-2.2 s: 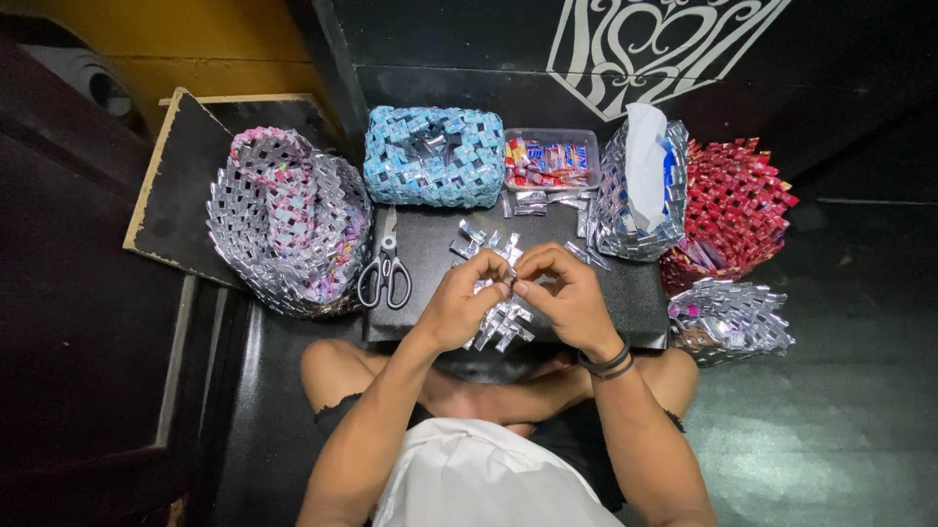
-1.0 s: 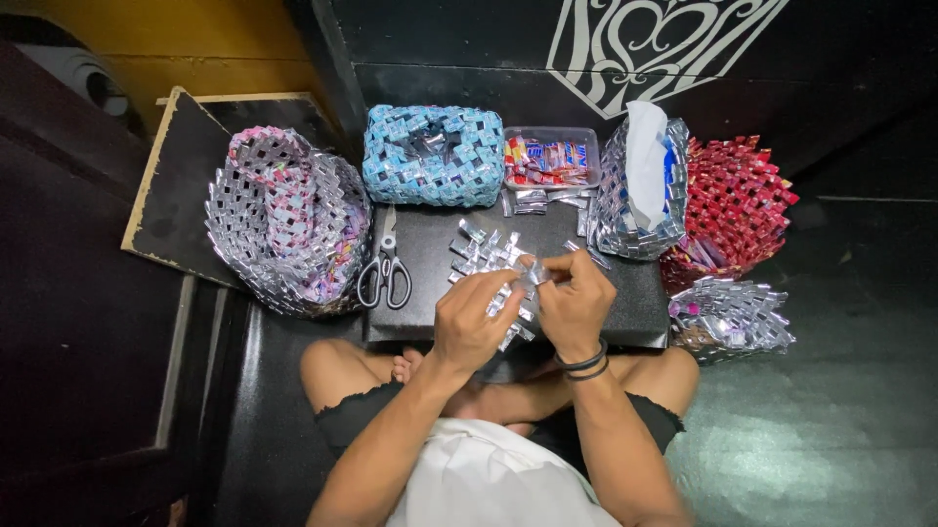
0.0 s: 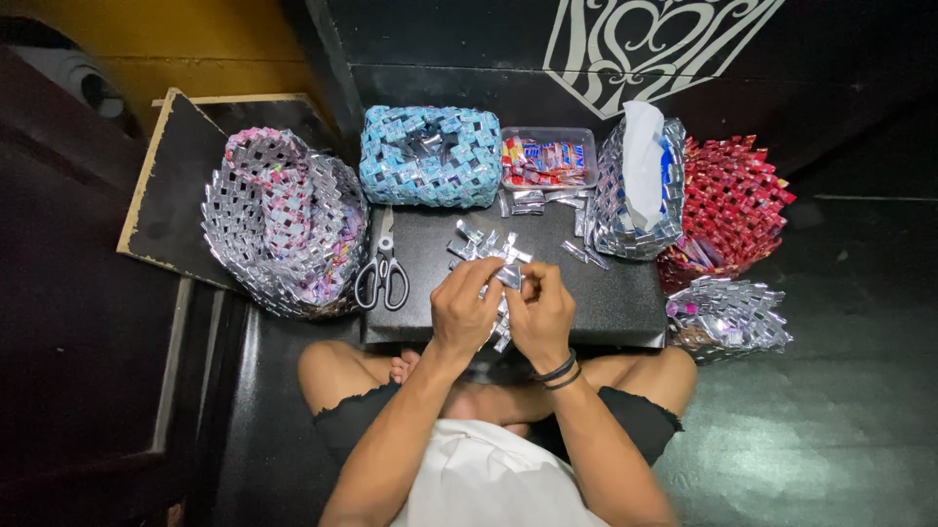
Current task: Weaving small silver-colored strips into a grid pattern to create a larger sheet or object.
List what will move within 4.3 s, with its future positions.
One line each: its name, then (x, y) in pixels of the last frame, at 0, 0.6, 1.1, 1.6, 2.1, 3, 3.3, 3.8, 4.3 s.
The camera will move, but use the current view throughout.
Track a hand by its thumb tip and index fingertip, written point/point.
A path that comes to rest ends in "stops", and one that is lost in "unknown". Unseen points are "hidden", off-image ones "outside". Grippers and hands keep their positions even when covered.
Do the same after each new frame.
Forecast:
small silver foil strip: (510, 277) (506, 280) (502, 285) (518, 267) (523, 269) (534, 281) (537, 281) (543, 291) (544, 280)
left hand: (493, 269)/(502, 262) (492, 279)/(495, 269) (503, 291)/(506, 275) (502, 275)/(495, 264) (525, 283)/(519, 276) (530, 296)/(533, 297) (534, 296)/(534, 297) (543, 305)/(541, 305) (540, 297)/(536, 290)
right hand: (512, 283)/(522, 277) (509, 288)/(518, 267) (513, 292)/(505, 285) (531, 273)/(530, 273) (530, 278)/(532, 278) (543, 295)/(545, 291) (543, 298)/(547, 293) (541, 302)/(557, 289) (546, 299)/(555, 292)

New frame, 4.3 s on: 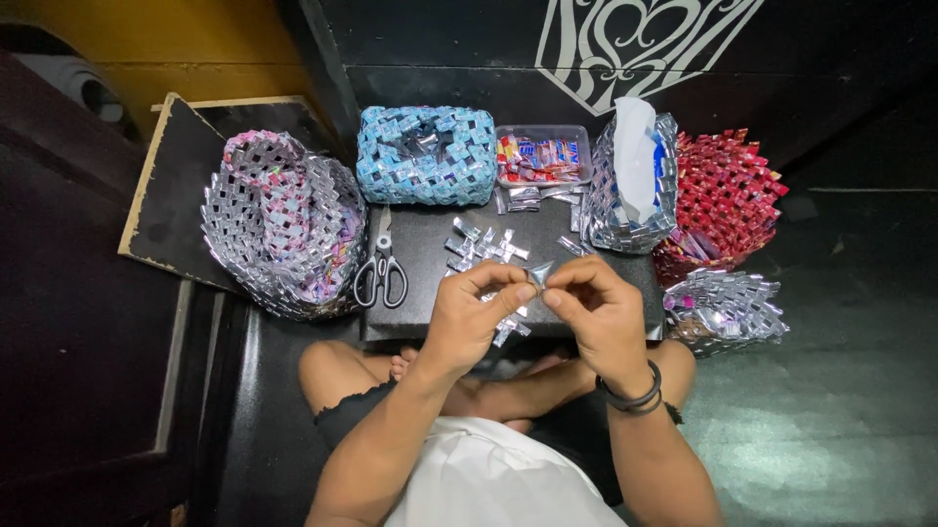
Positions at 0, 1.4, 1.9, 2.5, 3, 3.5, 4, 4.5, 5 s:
small silver foil strip: (538, 274) (538, 280) (540, 324) (535, 286) (527, 274) (525, 274) (534, 278) (537, 278) (495, 288)
left hand: (534, 291)/(530, 284) (529, 303)/(517, 258) (511, 322)/(499, 291) (526, 290)/(534, 275) (519, 281)/(520, 267) (522, 285)/(524, 264) (521, 281)/(523, 278) (521, 280)/(526, 279) (485, 298)/(480, 295)
right hand: (541, 292)/(549, 286) (551, 286)/(547, 291) (572, 318)/(564, 331) (539, 294)/(550, 299) (538, 282)/(537, 272) (536, 285)/(535, 272) (546, 282)/(540, 275) (551, 275)/(548, 278) (511, 285)/(515, 286)

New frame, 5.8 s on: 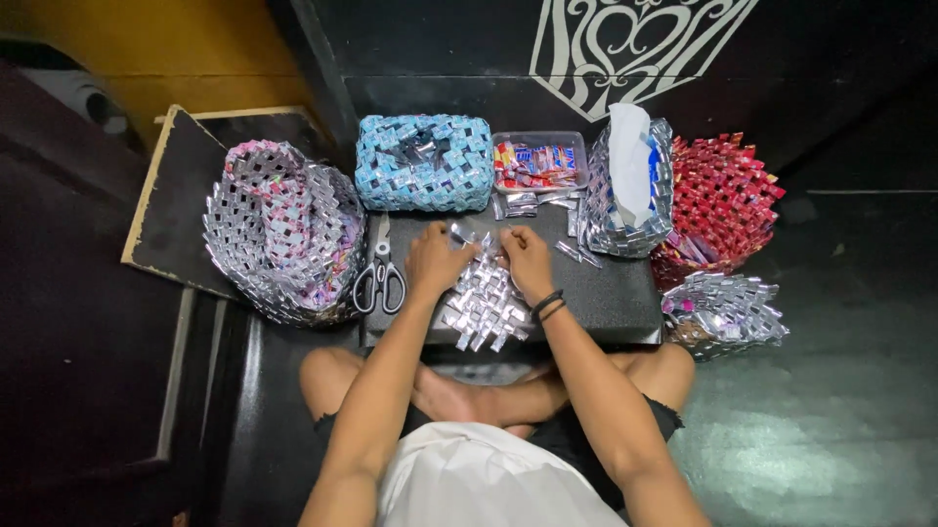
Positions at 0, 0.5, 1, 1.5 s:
woven silver strip sheet: (485, 294) (481, 287) (476, 281) (470, 281)
left hand: (475, 246)/(443, 229) (481, 242)/(467, 247) (483, 251)/(481, 243) (468, 246)/(464, 238)

